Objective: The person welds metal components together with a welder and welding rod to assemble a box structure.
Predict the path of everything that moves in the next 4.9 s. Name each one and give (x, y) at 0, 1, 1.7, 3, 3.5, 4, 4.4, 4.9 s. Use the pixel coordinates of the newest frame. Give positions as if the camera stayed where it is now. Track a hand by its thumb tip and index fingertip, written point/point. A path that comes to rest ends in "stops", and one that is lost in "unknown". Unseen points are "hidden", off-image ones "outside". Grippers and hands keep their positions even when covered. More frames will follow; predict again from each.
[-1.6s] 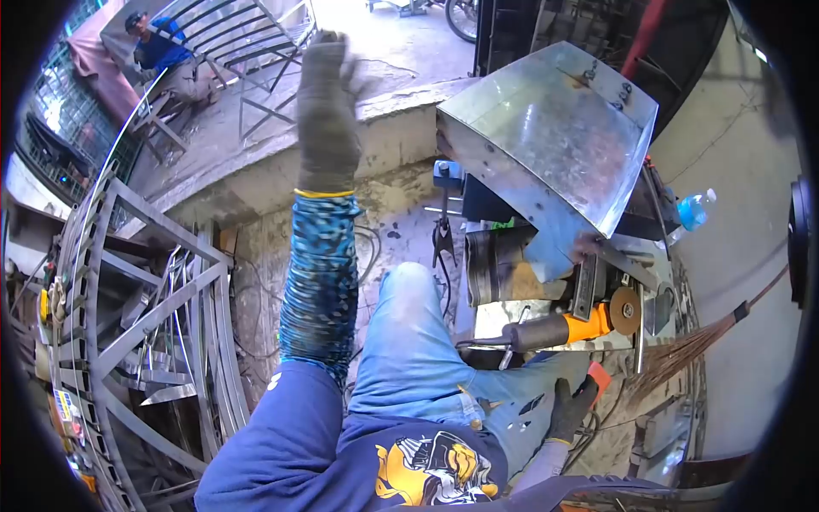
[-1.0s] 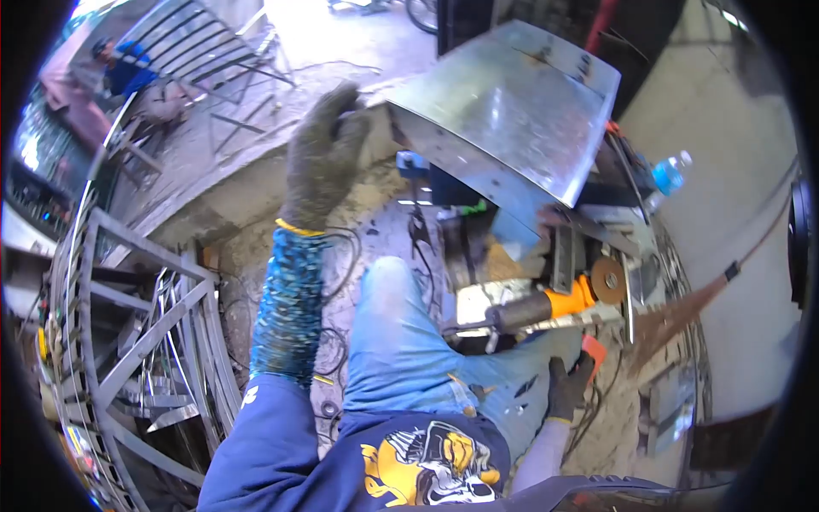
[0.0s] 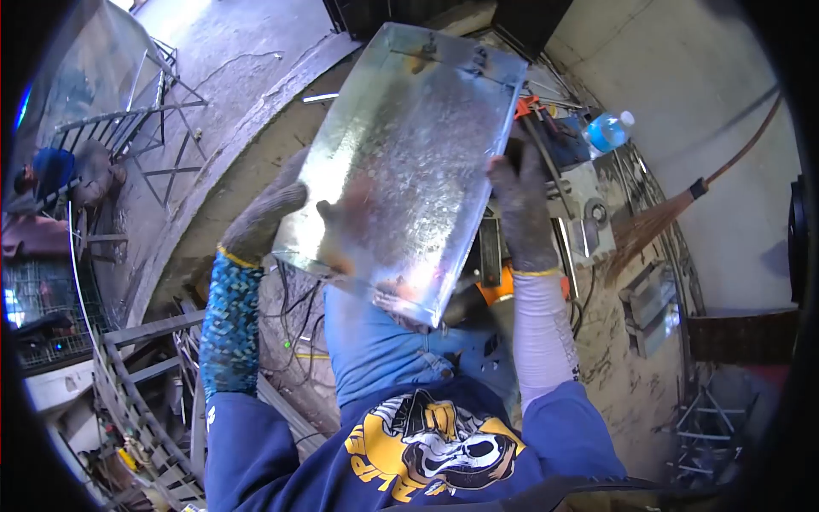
sheet metal box: (403, 173) (447, 21) (453, 107) outside outside outside outside outside
left hand: (308, 190)/(319, 152) (380, 124)/outside (198, 230)/(199, 199) (189, 268)/(120, 11) (189, 213)/(138, 3) (156, 196)/outside (159, 169)/outside (165, 142)/outside
right hand: (490, 158)/(509, 136) (407, 31)/(388, 36) outside outside outside outside unknown

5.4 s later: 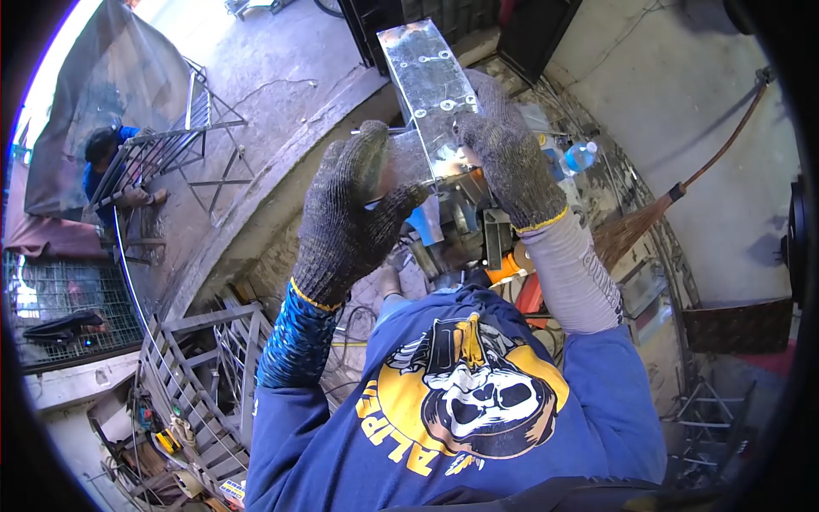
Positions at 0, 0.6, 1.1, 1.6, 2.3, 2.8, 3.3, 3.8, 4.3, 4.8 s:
sheet metal box: (429, 102) (430, 103) (432, 103) (431, 101) (462, 158) (425, 151) (326, 145) (330, 161) (384, 142) (421, 127)
black electrode holder with welding rod: hidden hidden hidden hidden hidden hidden hidden hidden (572, 309) (608, 310)
left hand: (417, 194)/(382, 133) (418, 192)/(381, 132) (422, 190)/(382, 132) (412, 188)/(379, 131) (397, 183)/(375, 128) (411, 176)/(392, 145) (262, 225)/(250, 213) (288, 180)/(274, 160) (391, 149)/(367, 126) (364, 168)/(327, 136)
right hand: (460, 135)/(454, 120) (467, 136)/(458, 120) (458, 132)/(451, 111) (455, 131)/(449, 110) (572, 202)/(590, 183) (520, 324)/(519, 325) (527, 306)/(541, 302) (531, 285)/(546, 285) (565, 300)/(561, 302) (600, 313)/(598, 310)

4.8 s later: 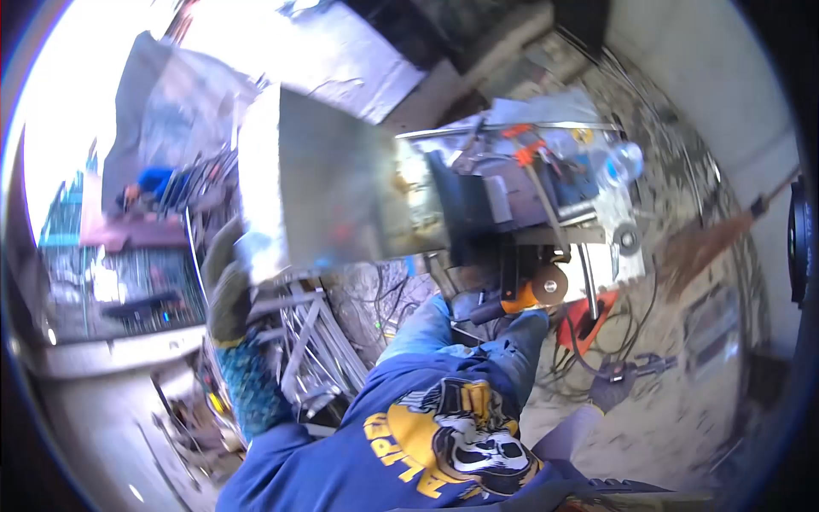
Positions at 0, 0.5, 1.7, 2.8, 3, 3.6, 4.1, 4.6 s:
sheet metal box: (335, 186) (248, 218) hidden (250, 188) (272, 183) (242, 195) (254, 192) (251, 190)
black electrode holder with welding rod: (640, 369) (625, 394) (644, 434) outside hidden (504, 473) (587, 437) (309, 207)
left hand: (239, 268)/(235, 222) (242, 307)/(225, 222) (267, 282)/(243, 230) (260, 262)/(241, 208) (280, 264)/(263, 205) (258, 269)/(227, 216) (265, 270)/(239, 215) (263, 268)/(228, 217)
right hand: (630, 371)/(629, 365) (592, 406)/(604, 380) (627, 457)/(630, 416) outside/(462, 444) unknown

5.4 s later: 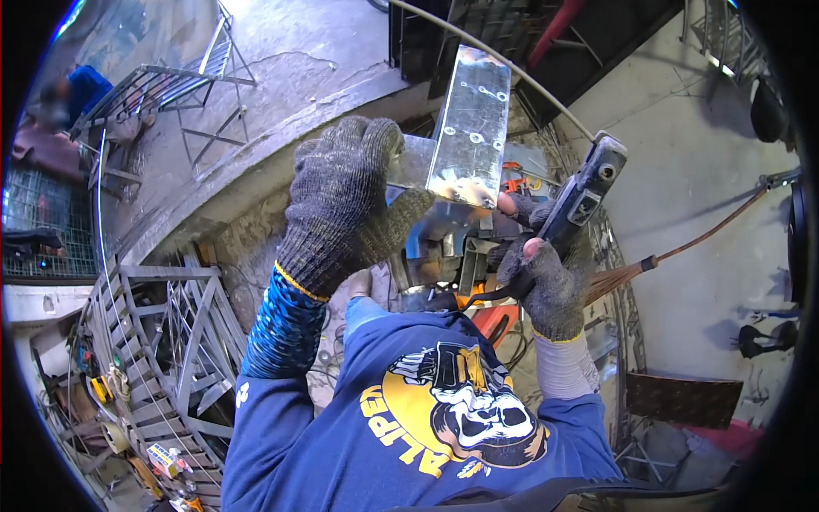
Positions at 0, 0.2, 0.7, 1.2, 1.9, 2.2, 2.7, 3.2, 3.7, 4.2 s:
sheet metal box: (467, 131) (463, 131) (454, 134) (458, 129) (452, 126) (452, 126) (462, 127) (459, 127) (459, 125) (450, 128)
black electrode holder with welding rod: (582, 195) (581, 198) (574, 199) (577, 197) (682, 236) (690, 265) (683, 267) (677, 266) (671, 267) (622, 196)
left hand: (420, 200)/(401, 137) (446, 219)/(403, 144) (448, 207)/(380, 141) (467, 209)/(401, 140) (464, 209)/(390, 134) (466, 206)/(378, 97) (458, 211)/(384, 93) (461, 213)/(387, 94) (459, 213)/(396, 128) (397, 200)/(385, 141)
right hand: (535, 238)/(538, 209) (532, 237)/(532, 208) (516, 247)/(523, 198) (519, 247)/(525, 205) (642, 276)/(638, 245) (650, 300)/(657, 263) (645, 303)/(657, 267) (637, 304)/(651, 267) (632, 304)/(647, 272) (556, 229)/(572, 210)

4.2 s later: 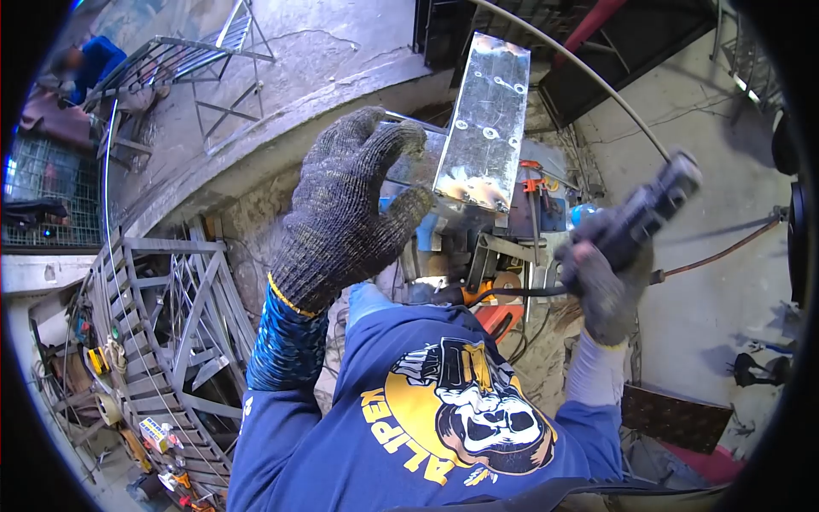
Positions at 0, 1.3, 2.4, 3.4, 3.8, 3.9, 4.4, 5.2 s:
sheet metal box: (482, 125) (491, 131) (495, 128) stops
black electrode holder with welding rod: (646, 215) (585, 148) (589, 150) (595, 152) (651, 190) (683, 218) (702, 290) (678, 288)
left hand: (420, 194)/(413, 132) (420, 183)/(414, 169) (449, 201)/(424, 174) (456, 207)/(430, 170) (455, 205)/(431, 167) stops
right hand: (578, 241)/(595, 222) (517, 192)/(536, 169) (518, 192)/(543, 163) (527, 200)/(539, 177) (595, 223)/(609, 200) (645, 251)/(648, 225) (662, 319)/(674, 287) (641, 321)/(656, 292)

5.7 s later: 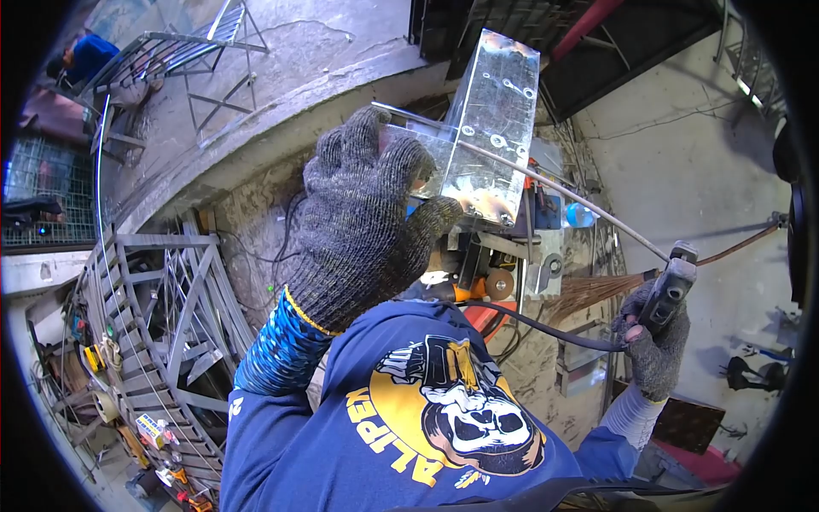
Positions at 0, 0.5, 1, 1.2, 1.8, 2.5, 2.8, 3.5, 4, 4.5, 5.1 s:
black electrode holder with welding rod: (668, 292) (668, 291) (667, 292) (667, 291) (678, 288) (698, 282) (767, 254) (726, 255) (713, 271) (712, 269) (753, 292)
left hand: (442, 212)/(413, 168) (443, 214)/(415, 169) (442, 216)/(414, 171) (442, 214)/(413, 170) (441, 215)/(411, 169) (438, 217)/(410, 170) (438, 215)/(410, 170) (440, 216)/(409, 169) (433, 218)/(406, 172) (447, 210)/(422, 149) (428, 216)/(402, 173)
right hand: (627, 327)/(644, 297) (626, 327)/(642, 297) (626, 328)/(642, 295) (625, 327)/(642, 295) (636, 330)/(655, 281) (644, 335)/(670, 277) (737, 279)/(740, 232) (692, 317)/(701, 254) (680, 340)/(702, 256) (681, 340)/(700, 249) (721, 324)/(721, 264)

